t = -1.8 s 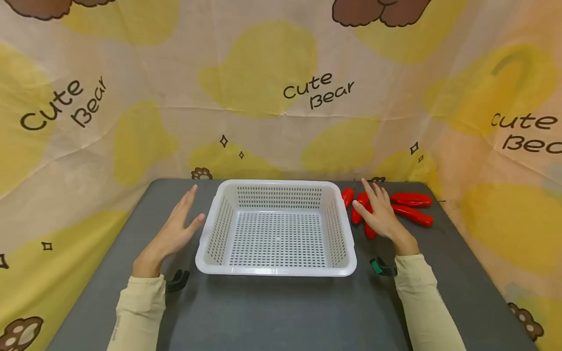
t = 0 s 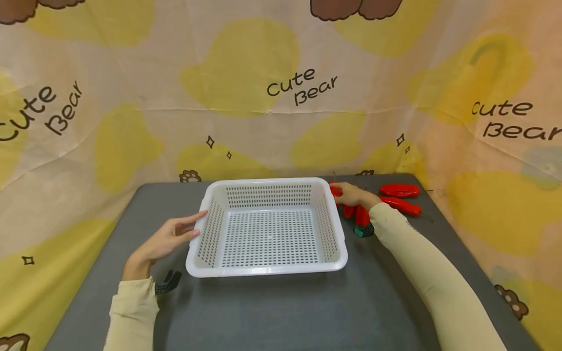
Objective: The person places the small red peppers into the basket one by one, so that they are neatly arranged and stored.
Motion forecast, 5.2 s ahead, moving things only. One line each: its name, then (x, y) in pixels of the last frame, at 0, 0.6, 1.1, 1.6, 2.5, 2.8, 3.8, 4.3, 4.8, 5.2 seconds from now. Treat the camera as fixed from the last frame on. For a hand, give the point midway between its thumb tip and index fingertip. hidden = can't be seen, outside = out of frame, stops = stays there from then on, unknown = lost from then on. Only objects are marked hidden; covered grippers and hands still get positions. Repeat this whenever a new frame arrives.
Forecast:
small red pepper: (335, 193) (338, 194) (338, 174) (315, 170) (269, 181) (256, 188) (230, 213) (232, 226) (228, 234) (227, 239)
right hand: (326, 193) (328, 190) (331, 170) (310, 165) (264, 177) (250, 183) (223, 211) (224, 222) (223, 229) (222, 236)

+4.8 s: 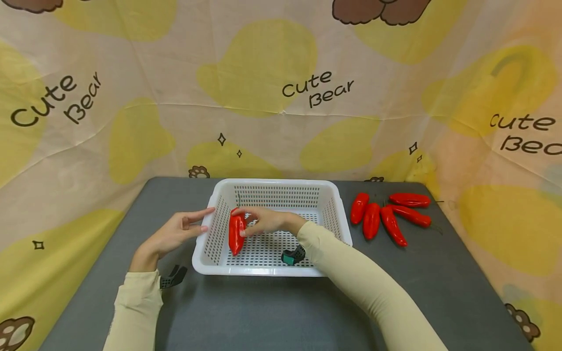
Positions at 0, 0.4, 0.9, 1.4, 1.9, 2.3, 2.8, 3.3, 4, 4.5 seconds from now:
right hand: (232, 227) (231, 234) (231, 234) (229, 234) (233, 224) (237, 212) (259, 194) (289, 176) (320, 170) (334, 173)

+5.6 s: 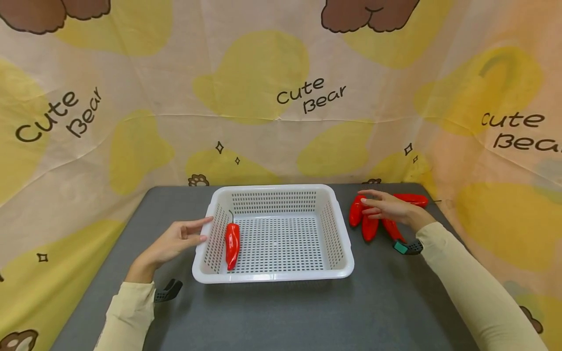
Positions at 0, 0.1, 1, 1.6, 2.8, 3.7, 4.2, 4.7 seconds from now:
small red pepper: (357, 211) (357, 211) (354, 210) (349, 207) (346, 202) (351, 183) (343, 179) (324, 181)
right hand: (357, 198) (358, 199) (349, 200) (342, 205) (339, 203) (344, 182) (336, 179) (317, 181)

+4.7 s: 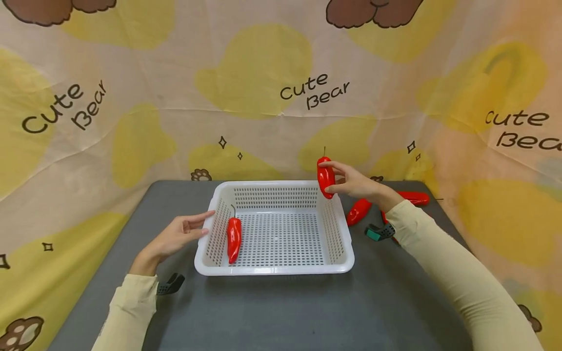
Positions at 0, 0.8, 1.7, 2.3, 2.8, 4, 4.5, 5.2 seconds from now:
small red pepper: (326, 177) (297, 190) (270, 211) (261, 223) (257, 225) (247, 240) stops
right hand: (319, 178) (289, 192) (262, 214) (253, 223) (249, 224) (239, 238) (238, 235) (243, 230)

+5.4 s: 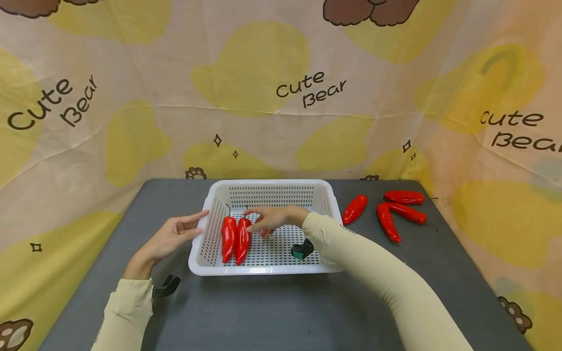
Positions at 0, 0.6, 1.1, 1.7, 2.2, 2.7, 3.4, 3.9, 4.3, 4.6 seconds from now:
right hand: (242, 225) (253, 213) (274, 203) (299, 190) (318, 185) (336, 184) (353, 192) (352, 199) (349, 203) (347, 207)

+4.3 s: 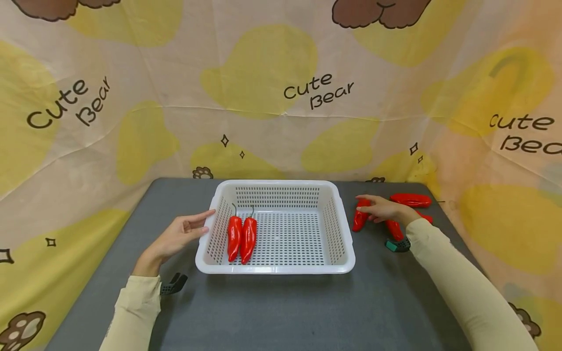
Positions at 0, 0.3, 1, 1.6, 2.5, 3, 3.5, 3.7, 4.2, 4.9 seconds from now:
small red pepper: (361, 214) (360, 216) (364, 215) (360, 199) (347, 181) (333, 179) (320, 182) (317, 185) (307, 190) (290, 200)
right hand: (354, 204) (352, 208) (356, 210) (353, 193) (344, 172) (332, 170) (320, 173) (316, 175) (304, 180) (286, 192)

